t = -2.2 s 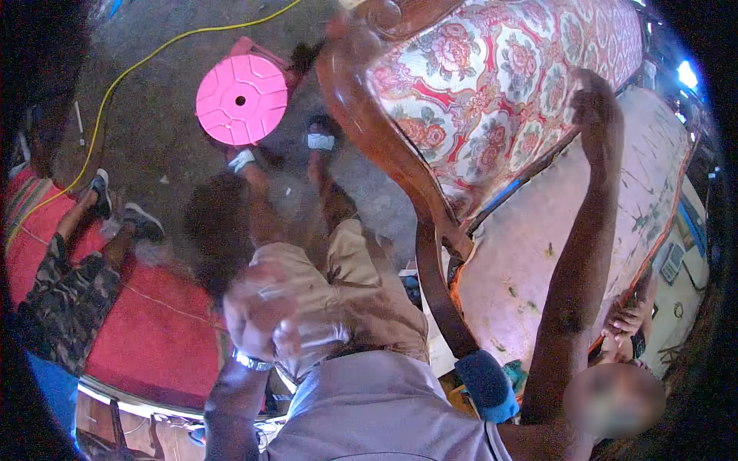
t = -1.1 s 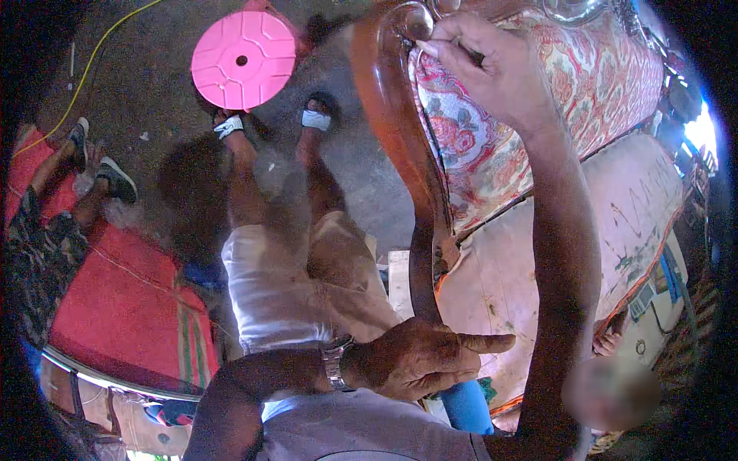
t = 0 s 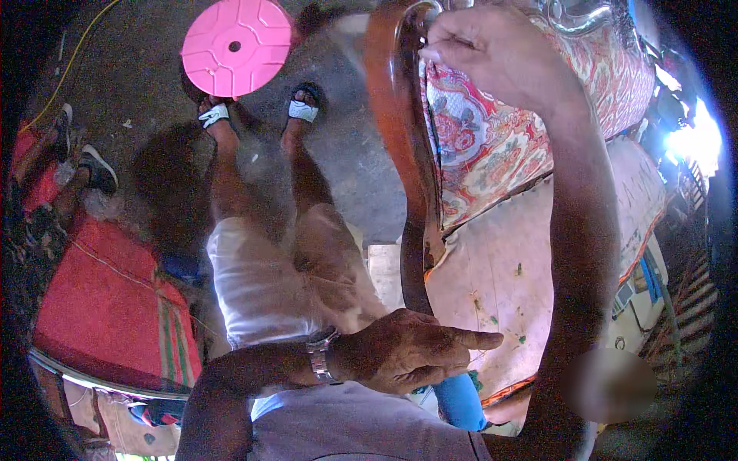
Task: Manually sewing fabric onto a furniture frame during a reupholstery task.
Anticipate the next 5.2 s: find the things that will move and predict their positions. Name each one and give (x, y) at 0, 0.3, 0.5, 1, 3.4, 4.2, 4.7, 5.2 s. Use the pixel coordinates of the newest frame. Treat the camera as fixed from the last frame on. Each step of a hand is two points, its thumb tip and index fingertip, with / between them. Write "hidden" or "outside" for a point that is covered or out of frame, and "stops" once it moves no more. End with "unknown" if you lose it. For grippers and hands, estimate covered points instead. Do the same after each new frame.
sewing needle with thin thread: (423, 44) (426, 37) (430, 36) (452, 32) hidden (439, 77) (434, 79) (426, 71)
left hand: (452, 374)/(461, 363) (406, 377)/(427, 363) (370, 376)/(399, 361) (96, 338)/(112, 300) (433, 325)/(449, 322) (436, 327)/(438, 327) (400, 280)/(399, 283) (392, 269)/(391, 269)
right hand: (459, 58)/(459, 53) (475, 64)/(471, 56) (457, 44)/(453, 43) (480, 65)/(463, 45) (561, 130)/(567, 116) (439, 84)/(450, 64) (440, 79)/(449, 67) (435, 69)/(447, 65)

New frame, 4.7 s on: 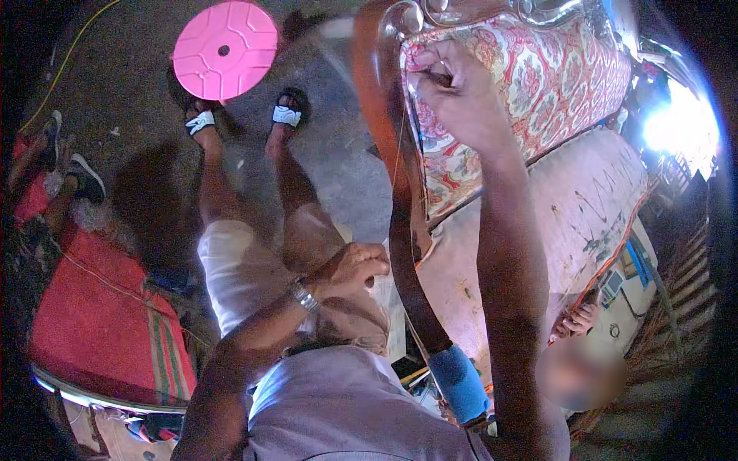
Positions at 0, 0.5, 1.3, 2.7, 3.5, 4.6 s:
sewing needle with thin thread: (408, 71) (401, 66) hidden (405, 93) (395, 87) (459, 63)
left hand: (387, 268)/(386, 271) (378, 259)/(378, 260) (368, 289)/(382, 285) (350, 251)/(360, 244) (354, 248)/(361, 239) (399, 255)/(404, 247)
right hand: (414, 70)/(422, 60) (409, 62)/(419, 58) (451, 172)/(435, 180) (411, 88)/(438, 78) (418, 83)/(431, 68) (466, 51)/(471, 65)

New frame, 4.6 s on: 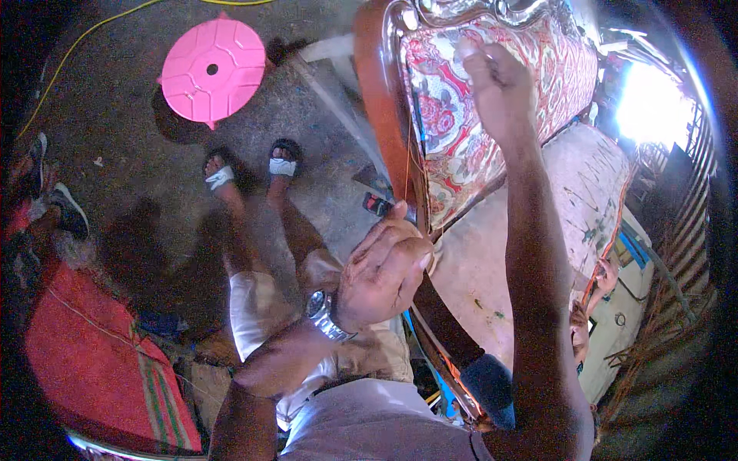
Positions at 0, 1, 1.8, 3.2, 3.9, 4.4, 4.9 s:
sewing needle with thin thread: (461, 53) (411, 64) (421, 58) (398, 44) (407, 46) (398, 45) (405, 51)
left hand: (421, 257)/(428, 246) (430, 239)/(434, 227) (457, 242)/(464, 226) (444, 221)/(448, 199) (439, 223)/(447, 195) (443, 222)/(447, 199) (449, 217)/(451, 201)
right hand: (462, 46)/(465, 62) (408, 63)/(426, 65) (444, 60)/(446, 54) (415, 48)/(425, 49) (418, 55)/(424, 53) (416, 51)/(419, 53) (426, 56)/(431, 55)

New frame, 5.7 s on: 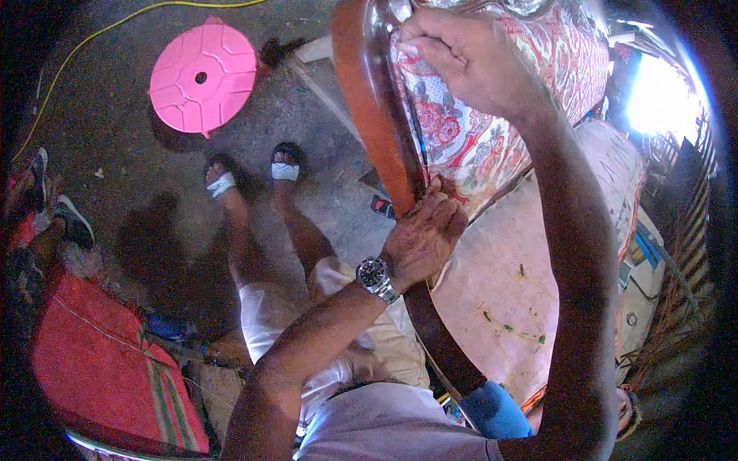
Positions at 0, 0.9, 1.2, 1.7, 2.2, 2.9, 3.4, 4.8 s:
sewing needle with thin thread: (397, 41) (412, 37) (399, 37) (391, 37) (413, 39) (406, 34) (400, 40) (384, 47)

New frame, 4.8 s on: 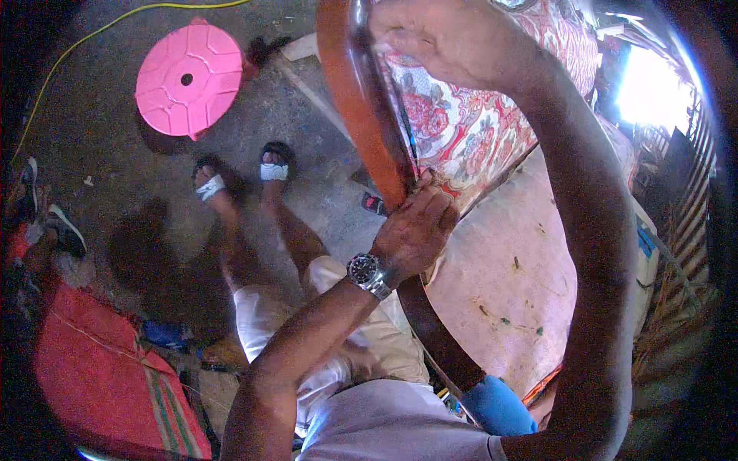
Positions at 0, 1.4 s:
sewing needle with thin thread: (376, 41) (400, 90)
right hand: (399, 37)/(410, 39) (428, 94)/(410, 77)

